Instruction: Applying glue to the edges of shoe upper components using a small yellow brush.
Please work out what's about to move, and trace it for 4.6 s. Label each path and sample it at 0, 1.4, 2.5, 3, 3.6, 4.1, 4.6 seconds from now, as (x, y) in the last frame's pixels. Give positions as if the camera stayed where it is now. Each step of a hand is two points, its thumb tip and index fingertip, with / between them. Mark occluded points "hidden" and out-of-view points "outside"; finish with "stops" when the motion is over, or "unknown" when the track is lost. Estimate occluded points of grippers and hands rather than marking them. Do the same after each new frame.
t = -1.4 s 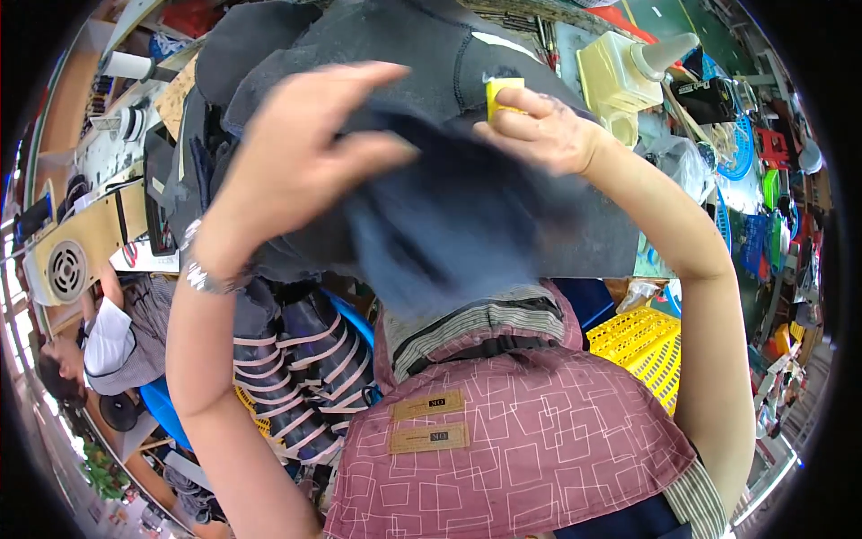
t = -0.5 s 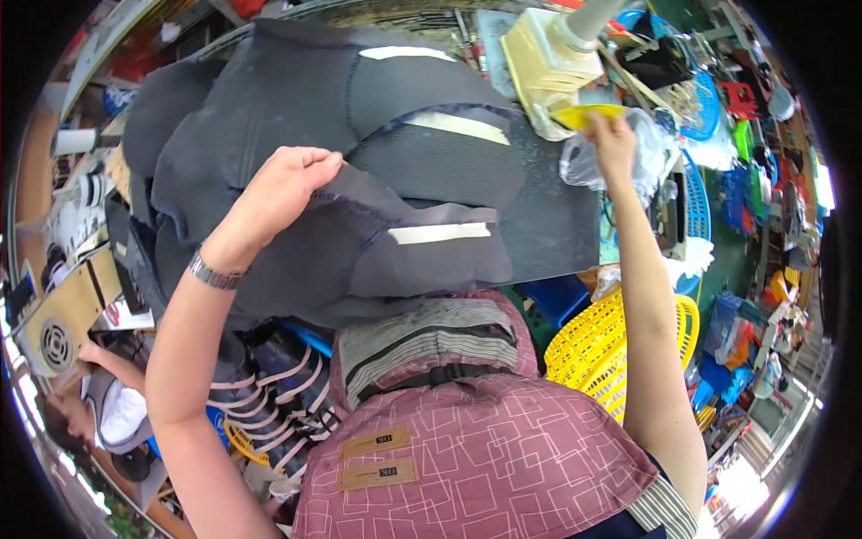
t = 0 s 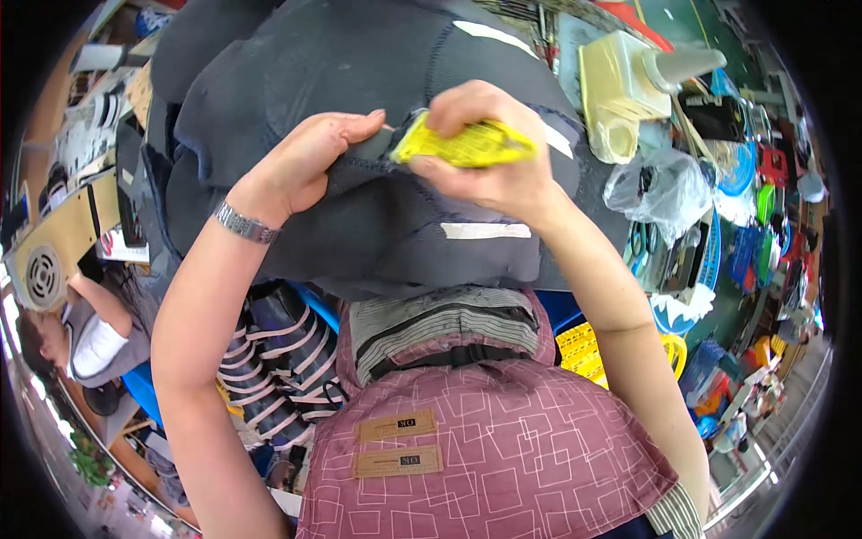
small yellow glue brush: (461, 143) hidden (569, 133) (494, 133) (634, 141) (634, 150) (642, 127)
dark gray shoe upper with tape strip: (397, 229) (587, 157) hidden hidden hidden hidden hidden
dark gray shoe upper with tape strip: hidden hidden (398, 196) (398, 188) (112, 150) hidden hidden
dark gray shoe upper with tape strip: hidden hidden (400, 64) (400, 64) (400, 64) (400, 64) (415, 127)
left hand: (374, 113)/(393, 136) (374, 16)/outside (371, 84)/(383, 103) (367, 86)/(383, 98) (36, 276)/(22, 265) (230, 37)/(228, 13) (411, 42)/(404, 30)
right hand: (412, 171)/(444, 139) (521, 163)/(525, 127) (584, 134)/(574, 115) (465, 145)/(483, 119) (643, 131)/(636, 119) (641, 156)/(638, 151) (678, 128)/(647, 111)

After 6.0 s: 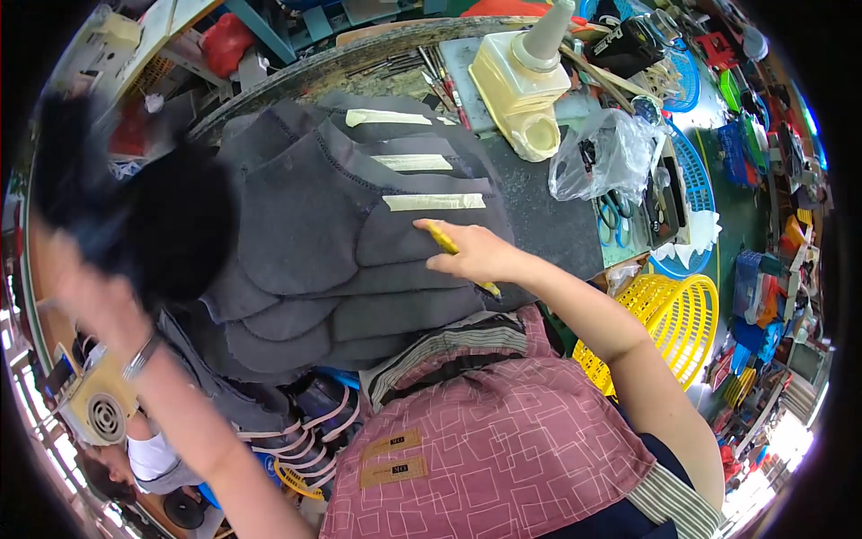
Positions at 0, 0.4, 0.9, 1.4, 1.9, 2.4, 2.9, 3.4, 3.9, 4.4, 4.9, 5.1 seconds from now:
small yellow glue brush: (455, 251) (529, 191) (428, 142) (371, 133) (531, 169) (469, 290) (430, 276) (569, 147) (553, 140) (298, 156) (467, 137) (483, 152)
dark gray shoe upper with tape strip: (141, 202) (191, 355) hidden hidden hidden hidden hidden hidden hidden hidden hidden hidden
dark gray shoe upper with tape strip: (353, 222) (353, 222) (352, 222) (356, 233) (365, 220) (358, 215) (168, 164) (184, 342) hidden hidden hidden hidden
dark gray shoe upper with tape strip: hidden hidden hidden hidden hidden hidden (313, 258) (313, 258) (317, 261) (353, 276) (238, 311) (128, 343)
left hand: (96, 237)/(84, 226) (146, 355)/(143, 355) (321, 146)/(316, 131) (273, 166)/(294, 164) (339, 240)/(328, 211) (397, 293)/(373, 227) (167, 220)/(172, 226) (165, 349)/(146, 339) (282, 175)/(266, 154) (271, 188)/(287, 194) (94, 342)/(101, 329) (108, 411)/(106, 421)
right hand: (438, 262)/(429, 222) (511, 169)/(491, 159) (427, 145)/(419, 111) (353, 145)/(364, 133) (500, 191)/(501, 164) (459, 301)/(454, 272) (436, 293)/(423, 251) (568, 155)/(565, 144) (567, 128)/(554, 131) (289, 175)/(302, 163) (470, 122)/(467, 122) (489, 128)/(483, 129)

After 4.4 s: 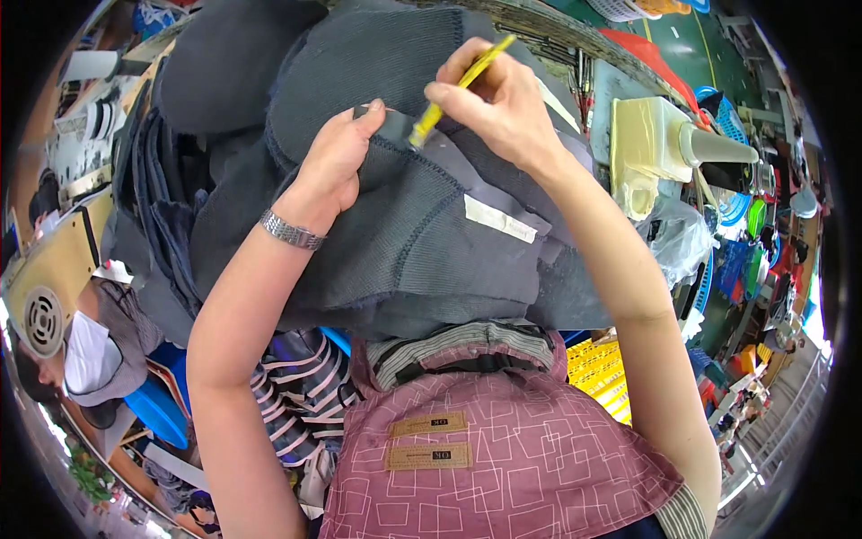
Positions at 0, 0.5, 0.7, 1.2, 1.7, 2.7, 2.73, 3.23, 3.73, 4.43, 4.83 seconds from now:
small yellow glue brush: (458, 89) (642, 198) (627, 206) (567, 106) (526, 56) (498, 163) (507, 165) (512, 229) (513, 222) (555, 58) (500, 64)
dark gray shoe upper with tape strip: (404, 236) (244, 226) (86, 223) hidden hidden hidden hidden hidden hidden hidden hidden
dark gray shoe upper with tape strip: (391, 74) (391, 74) (391, 74) (391, 74) (430, 133) (100, 260) (108, 258) (136, 264) (132, 232) stops
dark gray shoe upper with tape strip: hidden hidden hidden hidden hidden (425, 130) (425, 130) (425, 130) (425, 130) (422, 137) (423, 157)
left hand: (378, 100)/(394, 117) (41, 240)/(57, 215) (46, 322)/(41, 330) (458, 32)/outside (421, 24)/(422, 42) (63, 307)/(57, 311) (68, 303)/(63, 310) (112, 257)/(89, 285) (102, 281)/(90, 279) (387, 28)/(405, 39) (398, 49)/(415, 63)
right hand: (435, 103)/(454, 98) (656, 192)/(646, 184) (647, 193)/(636, 187) (577, 94)/(567, 94) (512, 54)/(521, 51) (520, 151)/(500, 115) (527, 155)/(510, 119) (529, 220)/(516, 180) (517, 222)/(509, 176) (550, 66)/(534, 32) (489, 71)/(500, 62)

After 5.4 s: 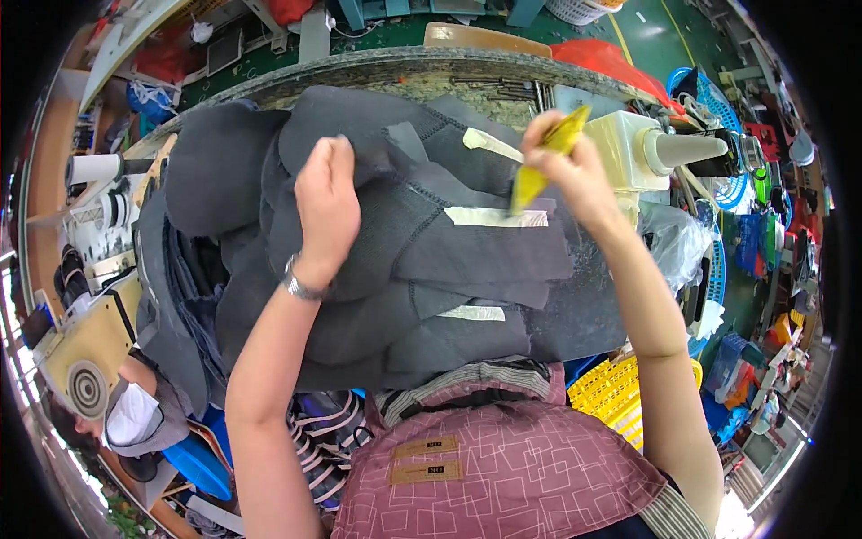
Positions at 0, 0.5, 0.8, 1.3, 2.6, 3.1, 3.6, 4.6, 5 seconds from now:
small yellow glue brush: (545, 159) (423, 207) (464, 258) (647, 228) (477, 208) (524, 208) (507, 205) (592, 230) (556, 333)
dark gray shoe upper with tape strip: (404, 236) (390, 338) (114, 345) (173, 332) hidden hidden hidden hidden hidden
dark gray shoe upper with tape strip: hidden (394, 243) (394, 243) (394, 243) (424, 274) (374, 293) (179, 343) hidden hidden
dark gray shoe upper with tape strip: (438, 341) (438, 341) (438, 341) (438, 341) (438, 341) (438, 341) (438, 341) (406, 297) (415, 312)
left hand: (347, 161)/(357, 167) (269, 366)/(265, 350) (106, 423)/(111, 420) (139, 308)/(114, 305) (372, 166)/(396, 183) (219, 235)/(254, 223) (119, 353)/(90, 359) (463, 378)/(486, 344) (424, 251)/(406, 238)
right hand: (520, 156)/(519, 146) (442, 210)/(401, 178) (472, 235)/(437, 218) (648, 231)/(644, 225) (452, 223)/(470, 203) (496, 219)/(507, 196) (501, 231)/(512, 174) (573, 233)/(580, 216) (564, 307)/(527, 284)

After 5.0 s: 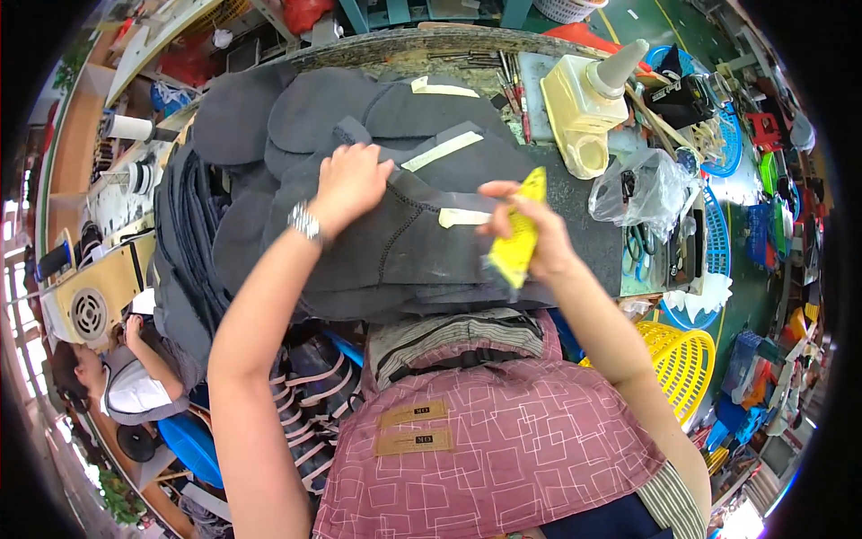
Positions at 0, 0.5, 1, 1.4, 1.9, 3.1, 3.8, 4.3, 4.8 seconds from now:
small yellow glue brush: (520, 232) (482, 243) (393, 171) (451, 180) (525, 156) (606, 163) (395, 153) (397, 174) (438, 213)
dark gray shoe upper with tape strip: (397, 243) (400, 248) (395, 265) (407, 261) (409, 257) (184, 244) stops
left hand: (397, 167)/(384, 162) (346, 180)/(351, 179) (335, 204)/(349, 197) (334, 204)/(348, 198) (345, 220)/(357, 211) (335, 209)/(314, 188) (351, 219)/(358, 201) stops
right hand: (520, 198)/(488, 189) (477, 214)/(448, 206) (392, 184)/(392, 168) (446, 184)/(445, 172) (497, 164)/(496, 157) (615, 169)/(612, 164) (383, 162)/(389, 158) (394, 181)/(397, 173) (434, 226)/(433, 207)

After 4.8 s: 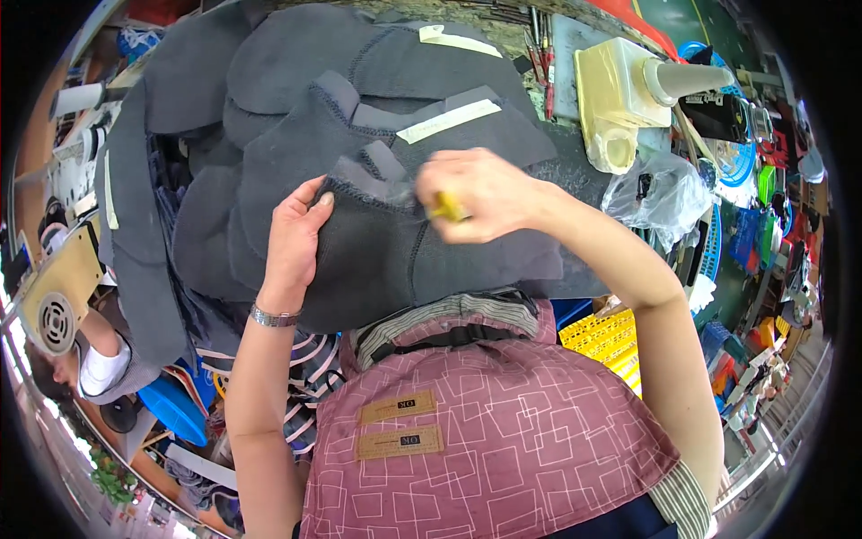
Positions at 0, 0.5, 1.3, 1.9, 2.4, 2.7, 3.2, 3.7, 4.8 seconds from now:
small yellow glue brush: (446, 206) (552, 173) (500, 297) (639, 192) (637, 168) (544, 186) (412, 196) (462, 228) (482, 271)
dark gray shoe upper with tape strip: (411, 256) (406, 251) (402, 246) (69, 235) (129, 277) stops
dark gray shoe upper with tape strip: hidden hidden hidden (406, 258) (405, 265) (406, 262) (409, 261) (406, 264) (434, 186)
left hand: (331, 196)/(338, 174) (468, 301)/(491, 267) (441, 262)/(447, 244) (76, 309)/(62, 301) (366, 198)/(344, 162) (359, 202)/(357, 195) (339, 200)/(350, 195) (319, 193)/(332, 190) (409, 198)/(398, 203)
right hand: (440, 222)/(441, 199) (527, 179)/(545, 169) (505, 305)/(488, 273) (634, 196)/(638, 178) (652, 166)/(644, 164) (571, 183)/(545, 166) (402, 217)/(406, 195) (459, 237)/(472, 215) (494, 278)/(485, 250)

